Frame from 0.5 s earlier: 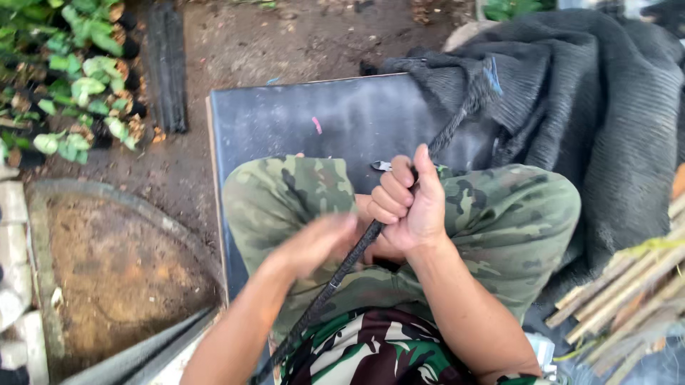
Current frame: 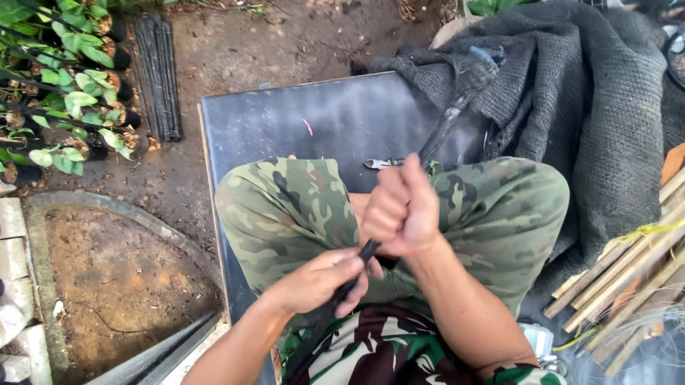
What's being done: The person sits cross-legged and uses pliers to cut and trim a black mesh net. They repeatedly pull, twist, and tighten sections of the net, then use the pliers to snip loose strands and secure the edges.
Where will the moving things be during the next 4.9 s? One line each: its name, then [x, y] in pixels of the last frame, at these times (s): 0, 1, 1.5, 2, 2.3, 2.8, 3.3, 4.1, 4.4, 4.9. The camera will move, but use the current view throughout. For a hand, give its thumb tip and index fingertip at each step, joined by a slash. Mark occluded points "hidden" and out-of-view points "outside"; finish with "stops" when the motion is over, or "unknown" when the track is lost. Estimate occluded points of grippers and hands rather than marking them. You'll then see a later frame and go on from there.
stick wrapped in black mesh net: [380, 232] [365, 236] [373, 252] [365, 247] [365, 251] [365, 245] [371, 251] [381, 248] [382, 245] [373, 231]
left hand: [366, 266]/[375, 280] [356, 257]/[351, 270] [355, 266]/[359, 281] [353, 264]/[355, 284] [349, 266]/[354, 280] [351, 259]/[352, 264] [358, 263]/[365, 269] [357, 251]/[368, 256] [372, 243]/[379, 249] [364, 236]/[367, 235]
right hand: [412, 157]/[406, 202] [390, 173]/[386, 214] [392, 184]/[389, 231] [380, 188]/[381, 229] [381, 187]/[383, 231] [392, 177]/[387, 217] [399, 173]/[397, 215] [409, 180]/[404, 221] [424, 174]/[416, 213] [500, 153]/[475, 167]

